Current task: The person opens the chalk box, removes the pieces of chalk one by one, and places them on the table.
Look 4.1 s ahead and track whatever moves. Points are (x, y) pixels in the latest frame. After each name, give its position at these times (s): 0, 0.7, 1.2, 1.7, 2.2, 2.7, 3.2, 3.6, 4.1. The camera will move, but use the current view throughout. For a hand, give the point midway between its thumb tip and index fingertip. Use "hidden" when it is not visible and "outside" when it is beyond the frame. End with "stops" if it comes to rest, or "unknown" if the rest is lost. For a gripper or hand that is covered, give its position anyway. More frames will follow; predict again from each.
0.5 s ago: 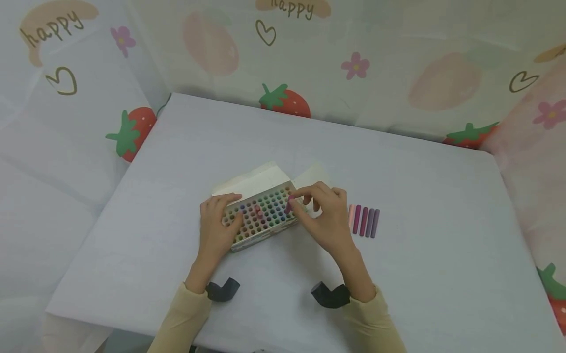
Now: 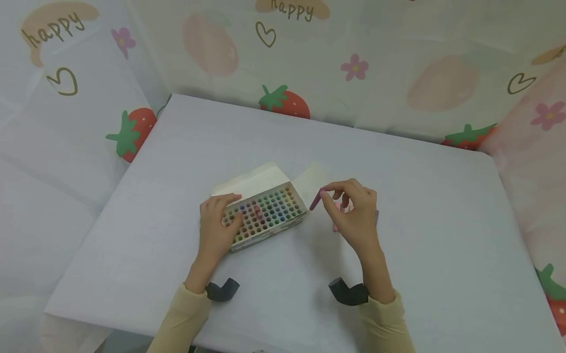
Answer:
magenta chalk stick: (317, 200) (352, 202) (370, 212) (383, 224) stops
right hand: (317, 191) (355, 193) (371, 200) (382, 211) (380, 212) (375, 210) (375, 212) (380, 208) (378, 197)

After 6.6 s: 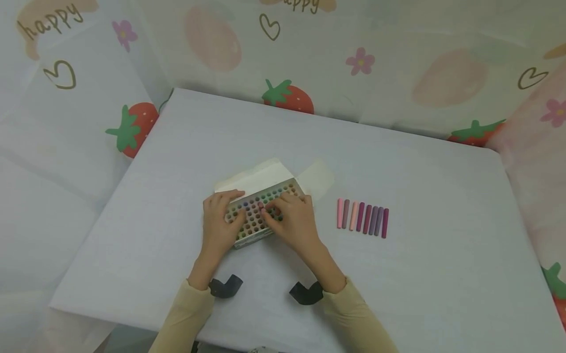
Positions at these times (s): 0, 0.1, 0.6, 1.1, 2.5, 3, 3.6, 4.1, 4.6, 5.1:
dusty pink chalk stick: (264, 211) (263, 210) (270, 204) (300, 195) (383, 208) (395, 224) stops
right hand: (264, 209) (264, 208) (272, 198) (301, 188) (382, 199) (394, 211) (391, 208) (385, 209) (386, 208) (385, 199)

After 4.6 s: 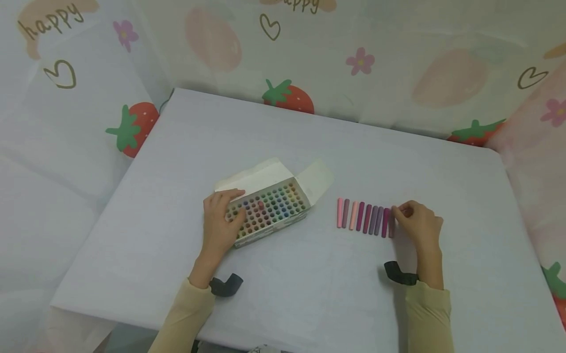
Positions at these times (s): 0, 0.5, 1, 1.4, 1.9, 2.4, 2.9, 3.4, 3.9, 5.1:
dark red chalk stick: (261, 206) (261, 206) (261, 206) (261, 206) (261, 206) (261, 206) (261, 206) (261, 204) (263, 200) (328, 189)
right hand: (386, 208) (385, 199) (374, 187) (348, 182) (311, 187) (277, 199) (263, 203) (261, 204) (264, 196) (329, 183)

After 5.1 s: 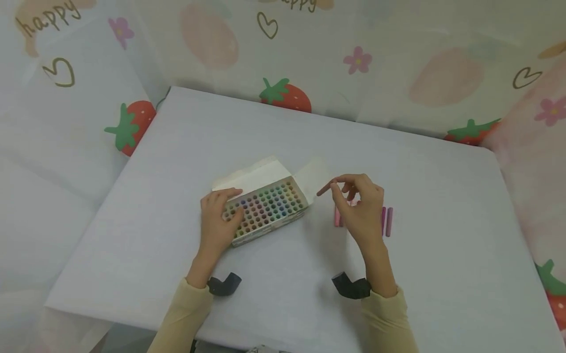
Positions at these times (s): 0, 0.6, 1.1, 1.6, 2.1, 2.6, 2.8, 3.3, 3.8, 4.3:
dark red chalk stick: (325, 188) (359, 194) (392, 206) (401, 223) (398, 223) stops
right hand: (327, 182) (363, 188) (391, 199) (398, 211) (393, 207) (388, 210) (388, 210) (389, 210) (390, 209) (393, 205)

